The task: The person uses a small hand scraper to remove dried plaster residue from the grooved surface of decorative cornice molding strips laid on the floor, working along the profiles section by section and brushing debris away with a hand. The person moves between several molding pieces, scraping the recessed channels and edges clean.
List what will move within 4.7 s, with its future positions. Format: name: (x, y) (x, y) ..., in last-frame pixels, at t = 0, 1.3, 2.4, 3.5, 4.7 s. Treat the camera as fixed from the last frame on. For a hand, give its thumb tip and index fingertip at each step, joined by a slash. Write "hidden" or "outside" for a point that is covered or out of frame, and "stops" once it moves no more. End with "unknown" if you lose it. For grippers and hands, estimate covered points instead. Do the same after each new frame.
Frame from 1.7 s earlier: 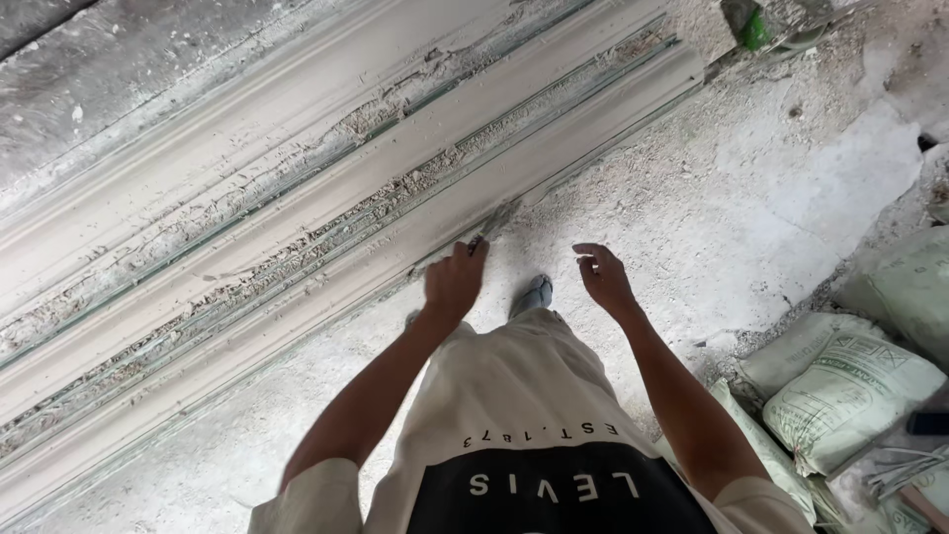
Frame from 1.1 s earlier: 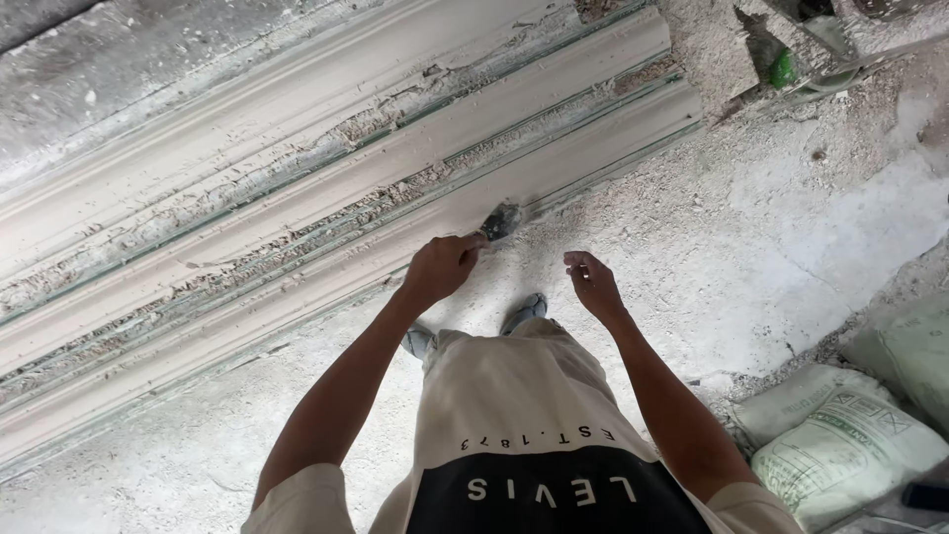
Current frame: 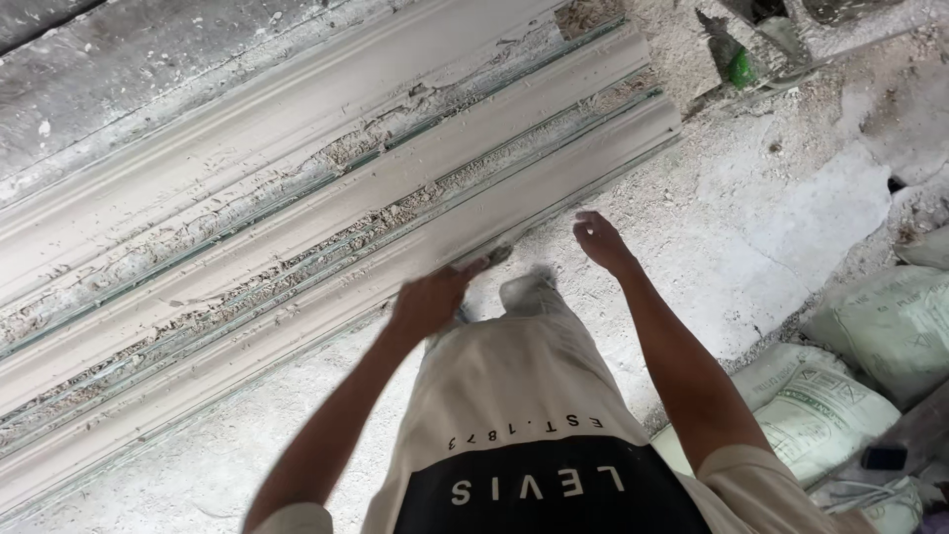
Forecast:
small metal hand scraper: (486, 261) (561, 219) (530, 232) (485, 278) (607, 199)
left hand: (462, 290)/(475, 266) (601, 206)/(558, 222) (555, 219)/(515, 241) (516, 290)/(495, 291) (609, 215)/(615, 199)
right hand: (566, 218)/(568, 204) (574, 189)/(541, 174) (577, 190)/(546, 175) (581, 177)/(557, 158) (636, 183)/(611, 190)

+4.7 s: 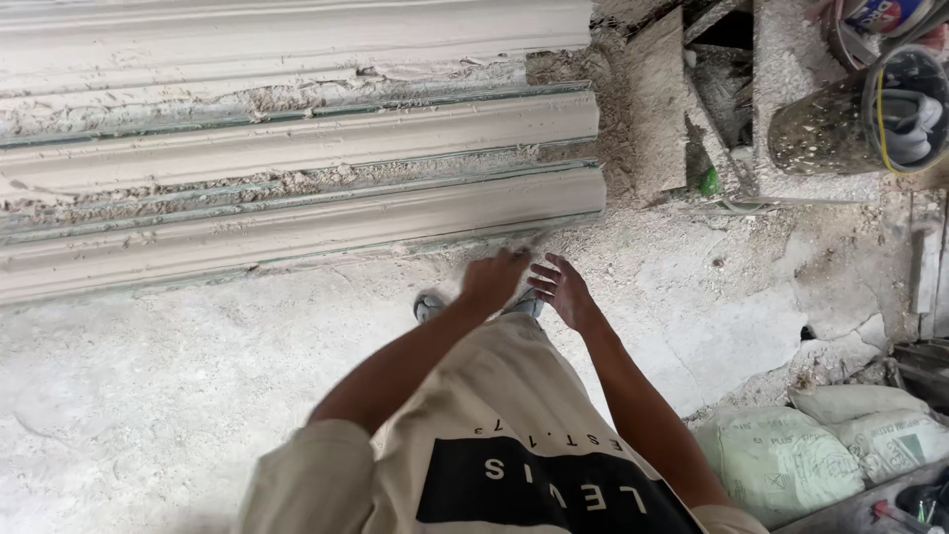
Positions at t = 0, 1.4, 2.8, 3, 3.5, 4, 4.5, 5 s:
small metal hand scraper: (525, 249) (571, 245) (464, 159) (454, 168) (323, 331) (113, 421) outside outside
left hand: (521, 265)/(532, 253) (566, 262)/(568, 249) (454, 188)/(446, 147) (461, 197)/(438, 173) (342, 355)/(318, 345) (120, 441)/(164, 431) outside outside
right hand: (556, 245)/(537, 243) (614, 237)/(607, 226) (589, 175)/(566, 161) (559, 191)/(552, 200) (465, 282)/(471, 294) (205, 365)/(220, 360) outside outside

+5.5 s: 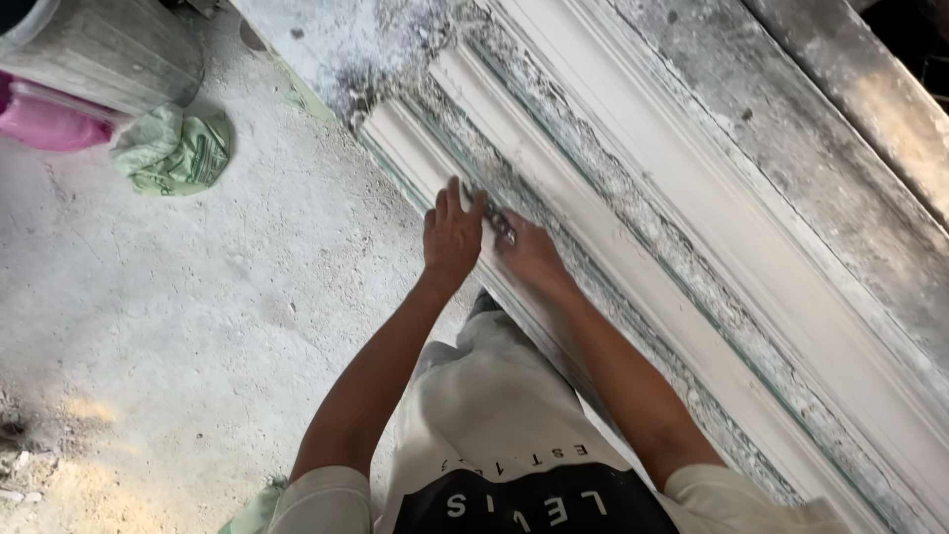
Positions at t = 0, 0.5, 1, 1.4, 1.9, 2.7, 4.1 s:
small metal hand scraper: (491, 214) (472, 199) (450, 178) (456, 179) (450, 155) (462, 188) (439, 173)
left hand: (472, 221)/(479, 186) (450, 198)/(451, 195) (437, 186)/(442, 178) (442, 182)/(439, 179) (424, 187)/(425, 150) (397, 159)/(404, 153) (396, 144)/(437, 158)
right hand: (502, 241)/(503, 213) (471, 216)/(471, 195) (450, 195)/(453, 168) (451, 192)/(455, 170) (452, 179)/(450, 186) (450, 193)/(458, 199) (609, 398)/(664, 455)

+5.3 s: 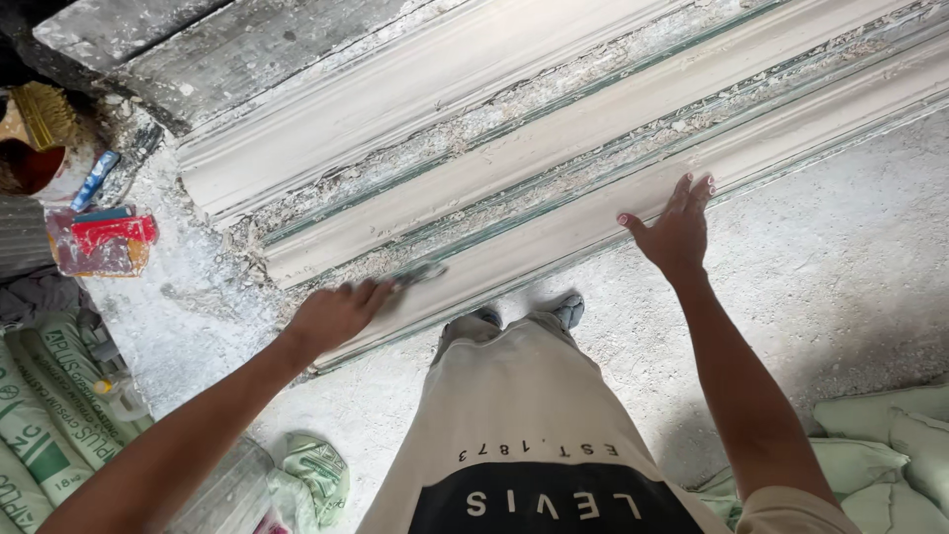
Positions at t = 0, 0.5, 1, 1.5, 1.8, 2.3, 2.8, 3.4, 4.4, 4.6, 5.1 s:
small metal hand scraper: (412, 277) (589, 183) (573, 178) (544, 207) (694, 152) (582, 187) (773, 98) (741, 132) (797, 87) (688, 152) (929, 46)
left hand: (367, 303)/(394, 278) (560, 201)/(562, 192) (564, 189)/(547, 204) (502, 240)/(530, 210) (660, 194)/(675, 158) (562, 212)/(566, 187) (763, 110)/(755, 105) (681, 159)/(723, 129) (778, 98)/(790, 85) (635, 185)/(672, 149) (887, 71)/(910, 50)
right hand: (616, 216)/(693, 175) (621, 213)/(692, 164) (660, 184)/(748, 146) (656, 188)/(738, 149) (651, 196)/(727, 160) (724, 169)/(807, 133) (755, 161)/(820, 121) (812, 124)/(890, 97) (901, 86)/outside (906, 87)/outside (918, 84)/outside

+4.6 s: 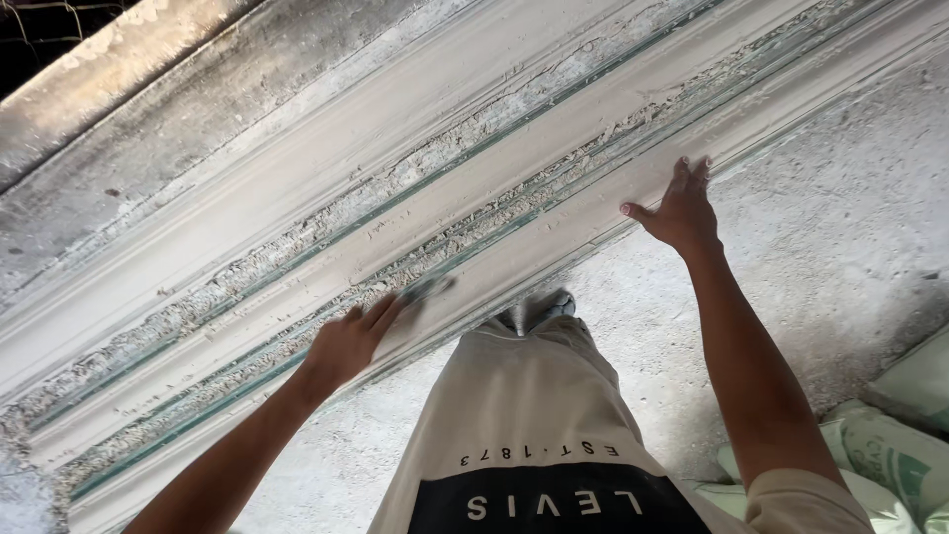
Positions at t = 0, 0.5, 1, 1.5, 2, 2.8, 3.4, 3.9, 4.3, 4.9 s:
small metal hand scraper: (423, 292) (617, 177) (500, 245) (671, 125) (631, 135) (755, 88) (659, 117) (780, 68) (796, 72) (719, 96)
left hand: (372, 332)/(400, 296) (589, 200)/(605, 180) (456, 282)/(481, 248) (647, 141)/(655, 130) (615, 158)/(605, 151) (716, 118)/(725, 100) (654, 130)/(637, 121) (748, 80)/(764, 59) (757, 103)/(762, 86) (714, 114)/(696, 98)
right hand: (621, 206)/(690, 154) (621, 207)/(691, 156) (614, 215)/(682, 170) (655, 197)/(685, 164) (738, 124)/(819, 73) (734, 132)/(806, 86) (736, 127)/(812, 78) (792, 104)/(835, 68) (865, 39)/outside (868, 64)/(943, 16)

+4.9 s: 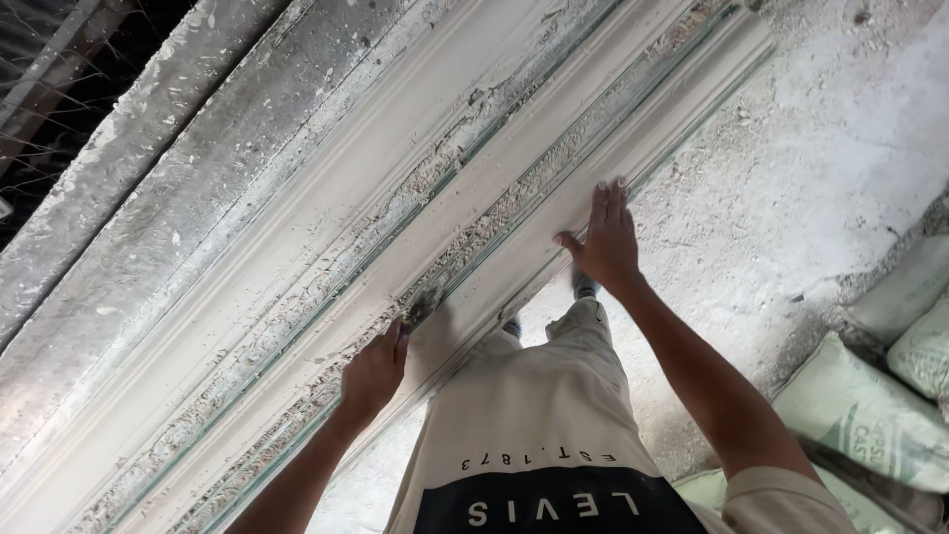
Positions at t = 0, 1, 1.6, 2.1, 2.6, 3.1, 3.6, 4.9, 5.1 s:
small metal hand scraper: (420, 310) (464, 279) (469, 277) (527, 216) (534, 210) (540, 204) (604, 132) (709, 24) (638, 94)
left hand: (409, 337)/(403, 313) (440, 314)/(445, 293) (440, 312)/(452, 286) (499, 251)/(509, 227) (511, 249)/(517, 221) (520, 237)/(522, 214) (588, 155)/(584, 140) (713, 57)/(692, 18) (616, 127)/(627, 96)
right hand: (554, 239)/(606, 184) (627, 163)/(677, 89) (626, 154)/(682, 78) (628, 160)/(683, 85) (627, 164)/(679, 93) (655, 132)/(706, 69) (684, 99)/(756, 27) (684, 108)/(747, 37) (681, 110)/(748, 42)

